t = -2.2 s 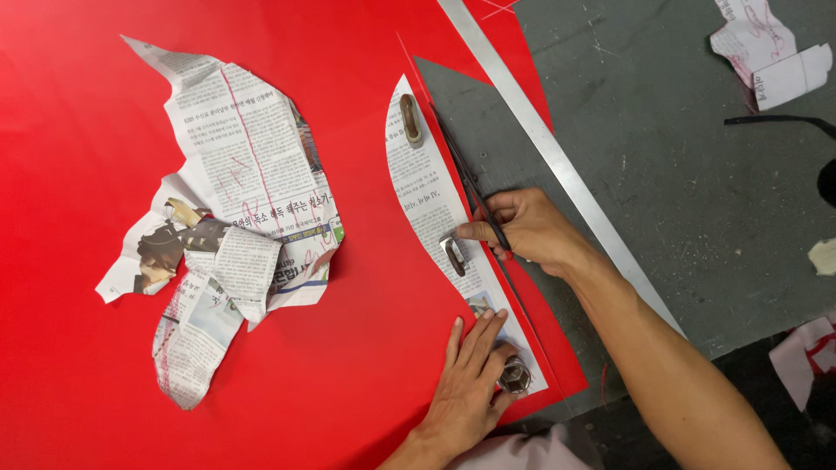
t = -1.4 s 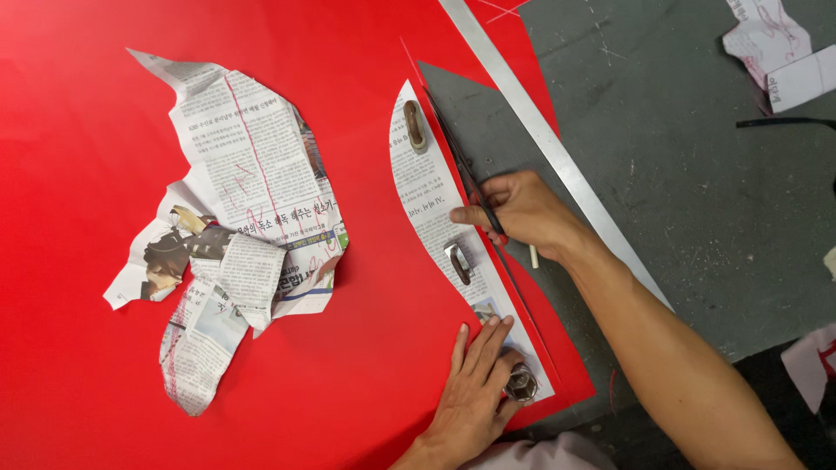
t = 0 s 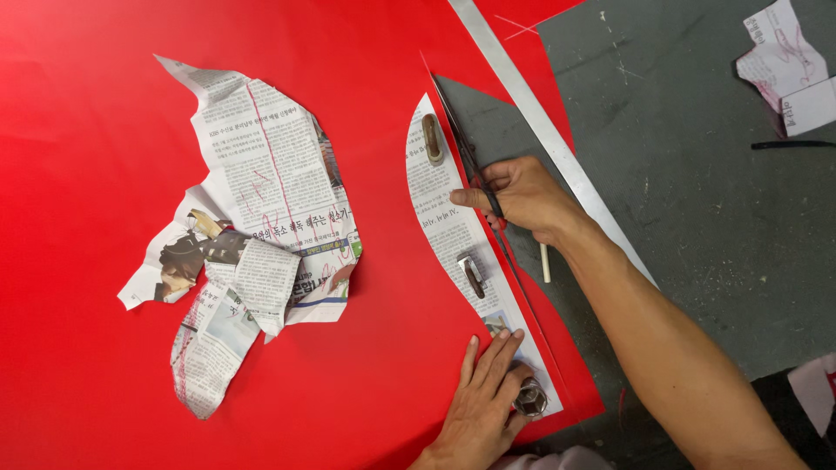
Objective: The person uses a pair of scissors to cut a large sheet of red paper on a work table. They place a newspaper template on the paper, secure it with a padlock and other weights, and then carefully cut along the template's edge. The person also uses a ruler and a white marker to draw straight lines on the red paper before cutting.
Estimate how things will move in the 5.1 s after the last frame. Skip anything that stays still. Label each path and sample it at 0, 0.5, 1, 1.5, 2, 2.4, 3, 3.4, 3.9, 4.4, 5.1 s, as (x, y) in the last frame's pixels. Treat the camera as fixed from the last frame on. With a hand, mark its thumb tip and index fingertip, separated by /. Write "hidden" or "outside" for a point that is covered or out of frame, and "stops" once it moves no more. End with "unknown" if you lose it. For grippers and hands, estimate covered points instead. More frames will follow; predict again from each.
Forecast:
large black scissors: (474, 164) (503, 194) (613, 344) outside outside outside outside outside outside outside outside
left hand: (530, 422)/(527, 378) (540, 423)/(530, 375) (537, 416)/(522, 373) (525, 458)/(510, 433) outside outside stops
right hand: (455, 202)/(470, 200) (493, 245)/(513, 235) (607, 404)/(629, 378) outside outside outside outside outside outside outside outside

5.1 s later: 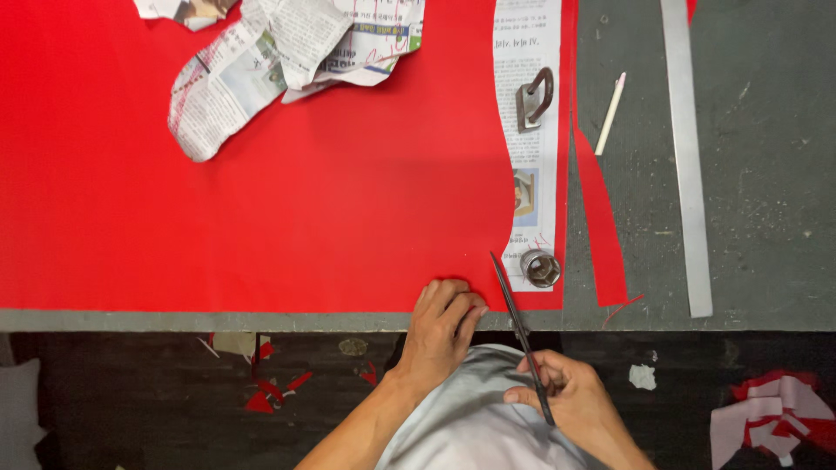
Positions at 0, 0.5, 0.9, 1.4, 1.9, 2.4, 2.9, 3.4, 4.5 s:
large black scissors: (524, 341) (512, 339) (487, 336) (461, 337) (458, 339) (468, 327) (473, 323) (484, 313) (515, 289)
left hand: (483, 310)/(479, 303) (479, 308)/(483, 276) (468, 293)/(490, 246) (458, 299)/(490, 246) (459, 300)/(492, 246) (460, 301)/(490, 247) (455, 299)/(486, 245) (452, 299)/(484, 241) (463, 298)/(490, 244)
right hand: (507, 396)/(522, 381) (498, 409)/(506, 385) (450, 391)/(461, 374) (419, 379)/(438, 364) (414, 377)/(434, 365) (425, 367)/(442, 357) (430, 365)/(448, 354) (447, 359)/(465, 348) (484, 343)/(503, 336)

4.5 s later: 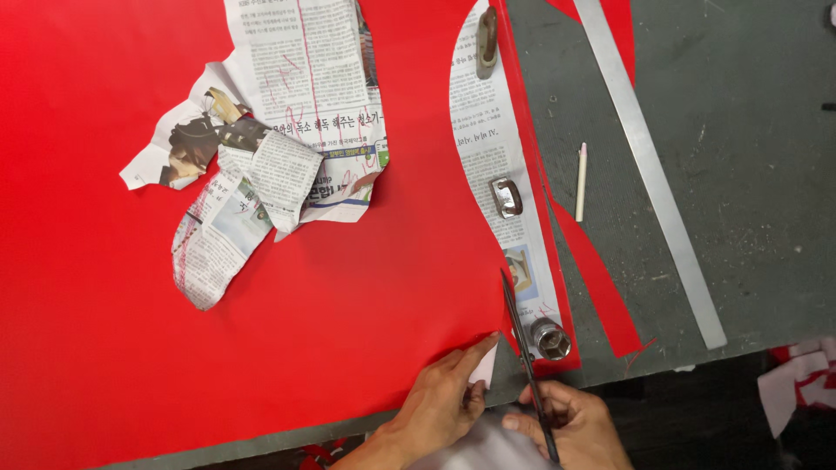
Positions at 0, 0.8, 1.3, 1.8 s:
large black scissors: (525, 356) (522, 336) (527, 342) (532, 346)
long-shackle steel padlock: (506, 197) (514, 194) (559, 181) (543, 187)
left hand: (478, 389)/(492, 333) (529, 223)/(525, 150) (535, 210)/(571, 155) (486, 326)/(435, 250)
right hand: (507, 421)/(523, 406) (516, 410)/(527, 399) stops

